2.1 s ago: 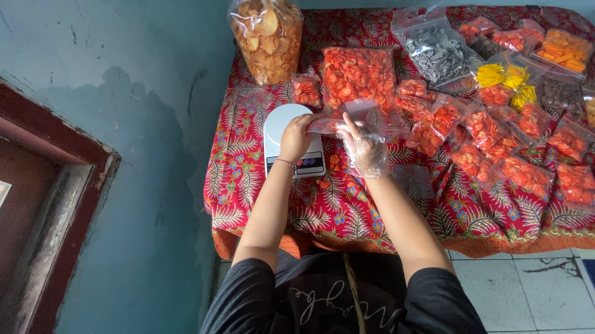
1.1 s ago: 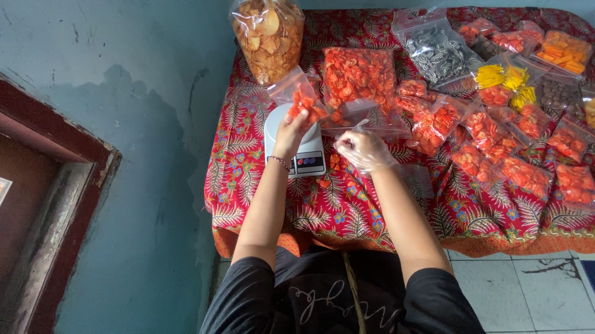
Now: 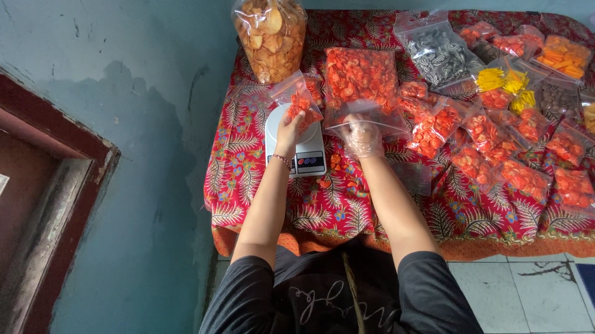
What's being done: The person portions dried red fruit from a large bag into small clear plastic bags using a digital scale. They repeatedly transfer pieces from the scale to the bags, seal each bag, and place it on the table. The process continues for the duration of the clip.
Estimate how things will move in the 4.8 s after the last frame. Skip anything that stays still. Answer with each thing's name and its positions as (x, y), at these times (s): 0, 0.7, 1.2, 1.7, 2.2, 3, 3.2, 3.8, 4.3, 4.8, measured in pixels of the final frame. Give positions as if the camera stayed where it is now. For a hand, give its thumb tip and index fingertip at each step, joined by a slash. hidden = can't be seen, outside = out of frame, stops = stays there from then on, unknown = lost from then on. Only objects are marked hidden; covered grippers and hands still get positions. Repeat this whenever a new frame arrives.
small clear zip bag of red dried fruit: (297, 99) (298, 99) (299, 100) (301, 100) (301, 100) (319, 115) (321, 116) (326, 125) (301, 99) (297, 97)
left hand: (303, 111)/(298, 103) (305, 112)/(298, 103) (306, 113)/(299, 103) (309, 113)/(299, 101) (309, 114)/(301, 103) (313, 121)/(314, 109) (311, 122)/(315, 109) (317, 126)/(322, 114) (306, 112)/(305, 105) (307, 111)/(300, 102)
right hand: (339, 127)/(345, 123) (347, 126)/(346, 108) (353, 131)/(355, 111) (359, 130)/(358, 122) (349, 130)/(349, 121) (343, 130)/(342, 120) (349, 125)/(351, 109) (345, 126)/(352, 108) (348, 130)/(350, 133) (357, 144)/(356, 138)

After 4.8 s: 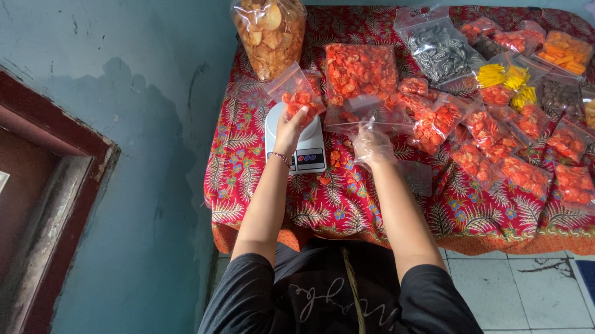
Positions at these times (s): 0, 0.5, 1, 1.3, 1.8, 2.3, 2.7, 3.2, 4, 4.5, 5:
right hand: (356, 141)/(355, 135) (348, 128)/(351, 124) (351, 127)/(353, 123) (348, 127)/(348, 121) (347, 132)/(352, 129) (348, 133)/(351, 128) (348, 131)/(351, 127) (348, 132)/(351, 128) (348, 132)/(351, 127) stops

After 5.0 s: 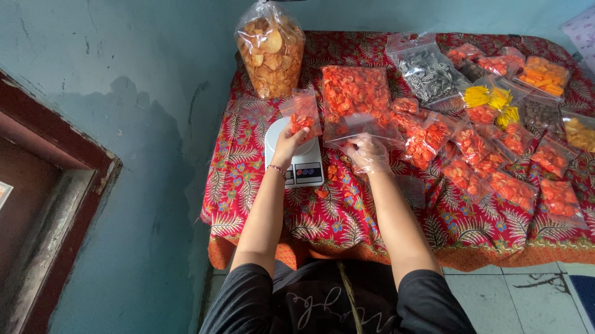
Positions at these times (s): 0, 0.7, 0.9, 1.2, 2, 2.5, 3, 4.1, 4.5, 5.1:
small clear zip bag of red dried fruit: (302, 115) (303, 115) (303, 115) (303, 115) (303, 117) (302, 116) (310, 124) stops

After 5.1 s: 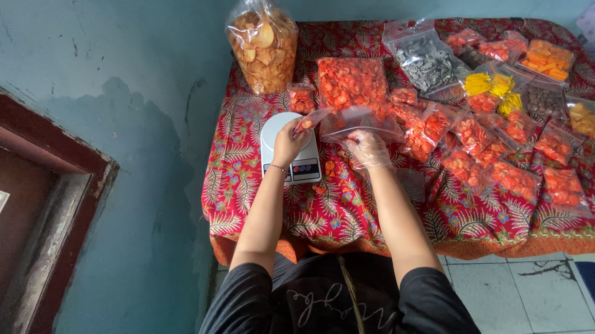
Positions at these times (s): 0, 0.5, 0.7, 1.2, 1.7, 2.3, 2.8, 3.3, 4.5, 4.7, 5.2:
small clear zip bag of red dried fruit: (310, 122) (312, 123) (312, 123) (314, 124) (318, 131) (318, 133) (319, 132) (319, 125) (320, 127) stops
handful of red dried fruit pieces: (353, 138) (352, 138) (352, 137) (348, 135) (341, 134) (340, 135) (341, 132) (344, 127) (348, 123) (343, 126) (338, 128)
right hand: (347, 144)/(349, 138) (348, 146)/(350, 138) (346, 146)/(349, 137) (340, 143)/(342, 134) (335, 143)/(343, 134) (334, 143)/(335, 136) (334, 139)/(336, 134) (342, 134)/(346, 131) (349, 131)/(350, 126) (348, 131)/(348, 128) (342, 134)/(343, 131)

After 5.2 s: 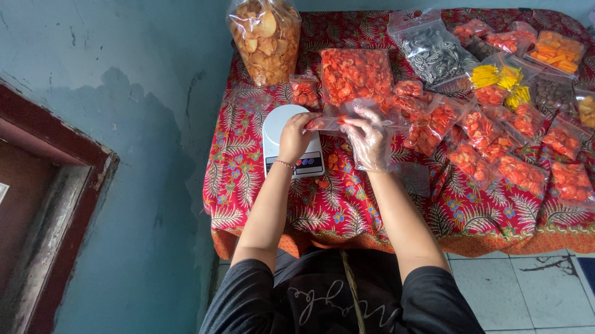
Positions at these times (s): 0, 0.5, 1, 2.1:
small clear zip bag of red dried fruit: (324, 123) (323, 115) (319, 111) (340, 119)
left hand: (312, 129)/(319, 116) (318, 128)/(317, 108) (322, 126)/(319, 112) (301, 149)/(287, 111)
right hand: (345, 126)/(347, 122) (356, 118)/(356, 112) (340, 128)/(343, 123) (352, 122)/(352, 119)

